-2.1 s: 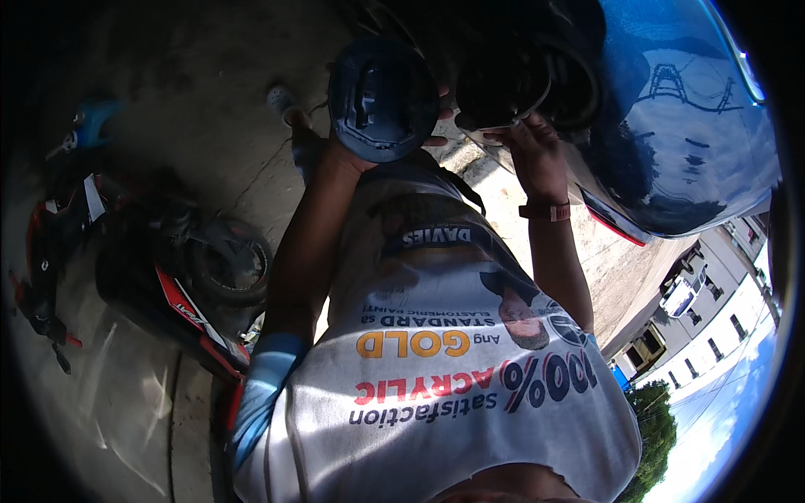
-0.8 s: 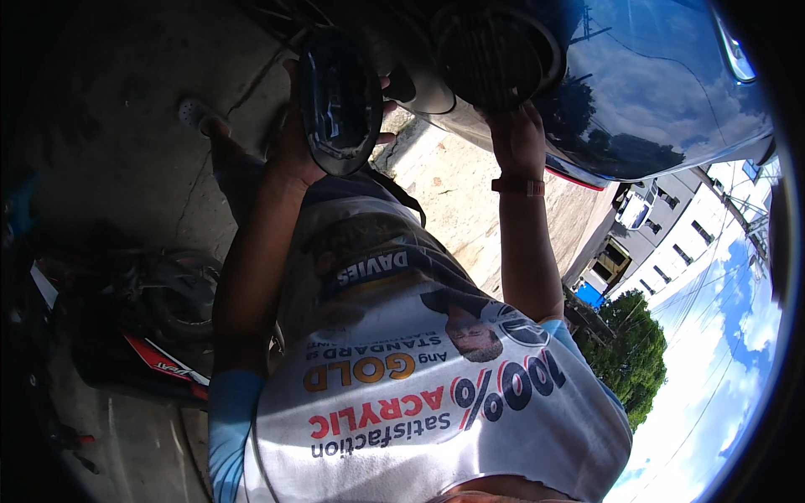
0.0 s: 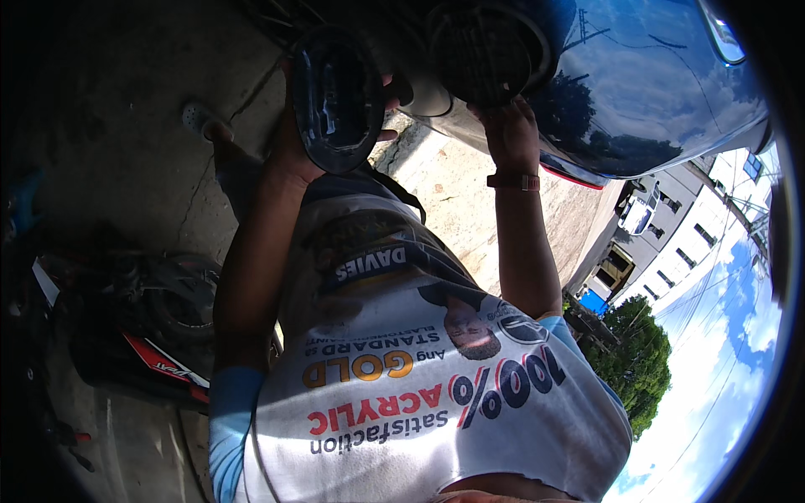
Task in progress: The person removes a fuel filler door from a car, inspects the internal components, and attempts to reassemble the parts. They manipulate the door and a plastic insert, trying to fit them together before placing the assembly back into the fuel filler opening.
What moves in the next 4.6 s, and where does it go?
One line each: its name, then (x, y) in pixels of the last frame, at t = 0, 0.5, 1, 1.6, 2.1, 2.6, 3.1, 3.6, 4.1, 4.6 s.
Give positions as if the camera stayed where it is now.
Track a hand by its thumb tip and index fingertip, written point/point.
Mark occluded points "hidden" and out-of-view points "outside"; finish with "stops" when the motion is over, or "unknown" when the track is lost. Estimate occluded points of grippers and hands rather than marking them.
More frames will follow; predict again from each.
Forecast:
round blue fuel door cover: (337, 99) (334, 98) (332, 97) (321, 103) (323, 104) (326, 103) stops
black hinged inner fuel door: (482, 54) (479, 56) (477, 56) (477, 58) (471, 59) (466, 60) (466, 60) (464, 61) stops
right hand: (505, 89)/(493, 74) (502, 89)/(488, 75) (495, 94)/(484, 84) (496, 94)/(484, 79) (494, 95)/(481, 81) (489, 93)/(475, 80) (486, 94)/(474, 81) (481, 98)/(470, 84) stops

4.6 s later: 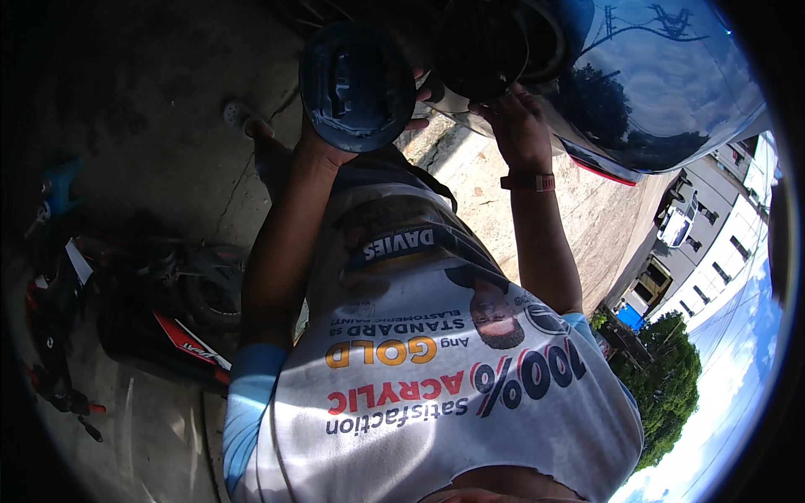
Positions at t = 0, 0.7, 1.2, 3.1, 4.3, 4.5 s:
round blue fuel door cover: (357, 87) (357, 83) (357, 80) (393, 51) (422, 42) (415, 41)
black hinged inner fuel door: (481, 52) (477, 53) (477, 46) (463, 55) (455, 51) (456, 51)
right hand: (500, 89)/(491, 80) (497, 88)/(489, 81) (495, 89)/(487, 77) (520, 55)/(476, 42) (494, 51)/(460, 36) (495, 49)/(455, 33)

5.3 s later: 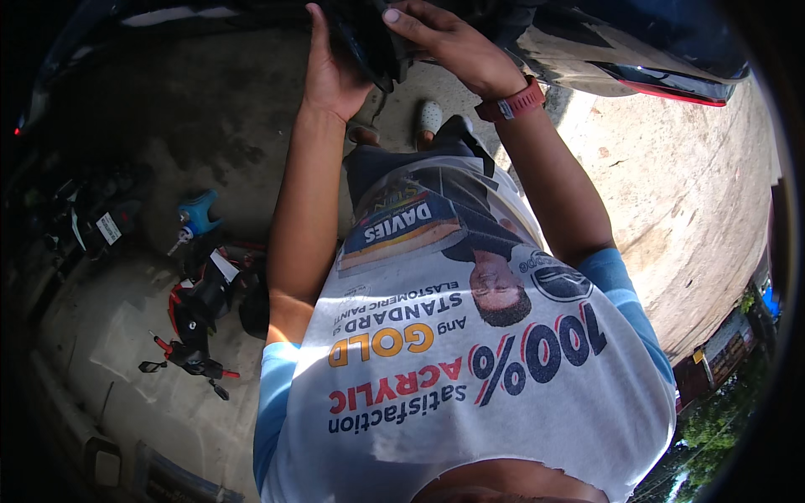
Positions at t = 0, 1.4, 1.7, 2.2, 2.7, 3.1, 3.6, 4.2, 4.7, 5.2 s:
round blue fuel door cover: (360, 44) (367, 40) (370, 39) (351, 43) (345, 41) (336, 36) (333, 47) (332, 40) (327, 39) (322, 45)
black hinged inner fuel door: (385, 38) (385, 36) (389, 34) (364, 35) (353, 35) (352, 28) (349, 38) (350, 31) (347, 32) (341, 36)
left hand: (303, 12)/(371, 5) (323, 1)/(379, 4) (322, 2)/(378, 4) (310, 7)/(370, 8) (308, 3)/(367, 13) (302, 6)/outside (297, 16)/(356, 4) (304, 10)/(360, 3) (300, 6)/outside (288, 12)/(351, 4)
right hand: (388, 17)/(378, 16) (378, 19)/(373, 17) (386, 6)/(375, 23) (370, 4)/(354, 15) (367, 10)/(354, 16) (363, 7)/(353, 14) (361, 4)/(350, 16) (362, 8)/(350, 12) (360, 12)/(343, 21) (355, 10)/(348, 13)

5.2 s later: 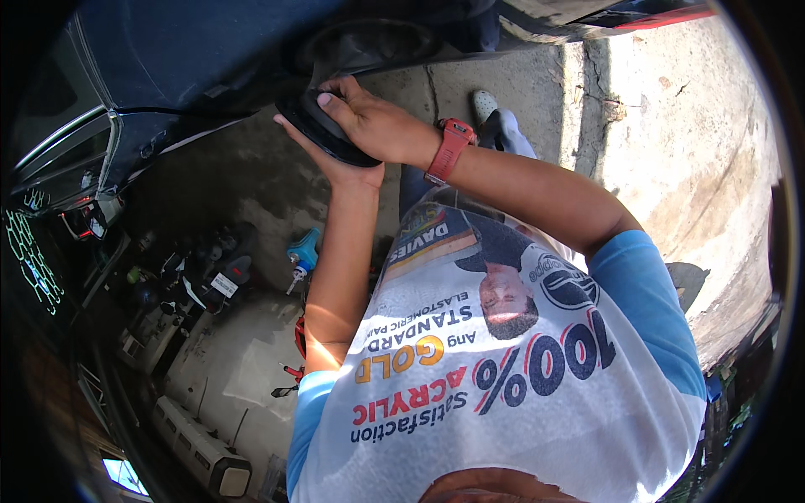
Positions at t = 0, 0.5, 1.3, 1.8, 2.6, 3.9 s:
round blue fuel door cover: (322, 135) (329, 135) (351, 132) (346, 143) (321, 169) (368, 176)
black hinged inner fuel door: (331, 122) (351, 118) (368, 101) (357, 110) (368, 76) (368, 76)
left hand: (278, 124)/(326, 84) (276, 135)/(315, 91) (296, 131)/(339, 79) (291, 146)/(331, 101) (271, 157)/(319, 127) (392, 210)/(337, 148)
right hand: (325, 101)/(330, 90) (336, 83)/(329, 90) (356, 58)/(343, 78) (363, 107)/(362, 84) (451, 124)/(472, 100) (405, 208)/(396, 190)

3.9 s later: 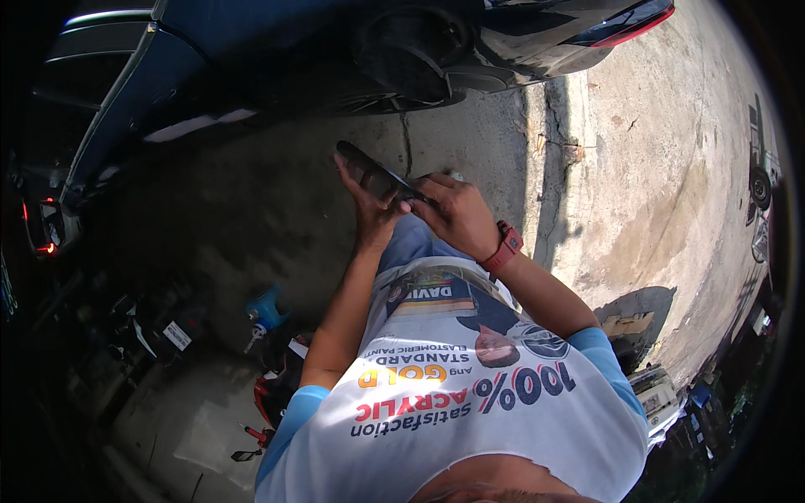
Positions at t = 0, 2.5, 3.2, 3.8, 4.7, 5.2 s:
round blue fuel door cover: (380, 177) (322, 156) (316, 130) (323, 122) (338, 119) (343, 116)
black hinged inner fuel door: (409, 60) (409, 60) (401, 62) (400, 70) (382, 91) (374, 92)
left hand: (407, 210)/(341, 156) (304, 204)/(298, 134) (294, 187)/(296, 97) (300, 179)/(307, 82) (330, 159)/(331, 82) (329, 151)/(341, 72)

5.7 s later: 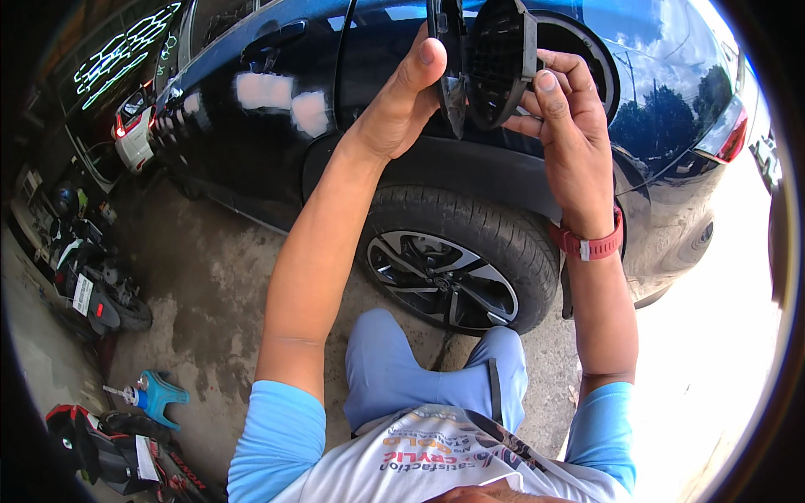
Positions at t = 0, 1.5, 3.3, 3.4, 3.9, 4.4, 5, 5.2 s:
round blue fuel door cover: (449, 60) (450, 58) (461, 52) (449, 49) (422, 48) (373, 44) (354, 52) (367, 52)
black hinged inner fuel door: (501, 62) (491, 64) (470, 54) (462, 52) (435, 53) (392, 52) (389, 53) hidden
left hand: (416, 47)/(476, 33) (434, 70)/(473, 47) (446, 47)/(495, 55) (431, 47)/(487, 57) (358, 41)/(417, 17) (286, 72)/(358, 15) (277, 74)/(334, 24) (287, 70)/(339, 24)
right hand: (545, 74)/(526, 56) (536, 70)/(514, 58) (489, 70)/(493, 50) (483, 70)/(490, 50) (482, 69)/(459, 49) (443, 113)/(432, 65) (407, 142)/(431, 71) unknown

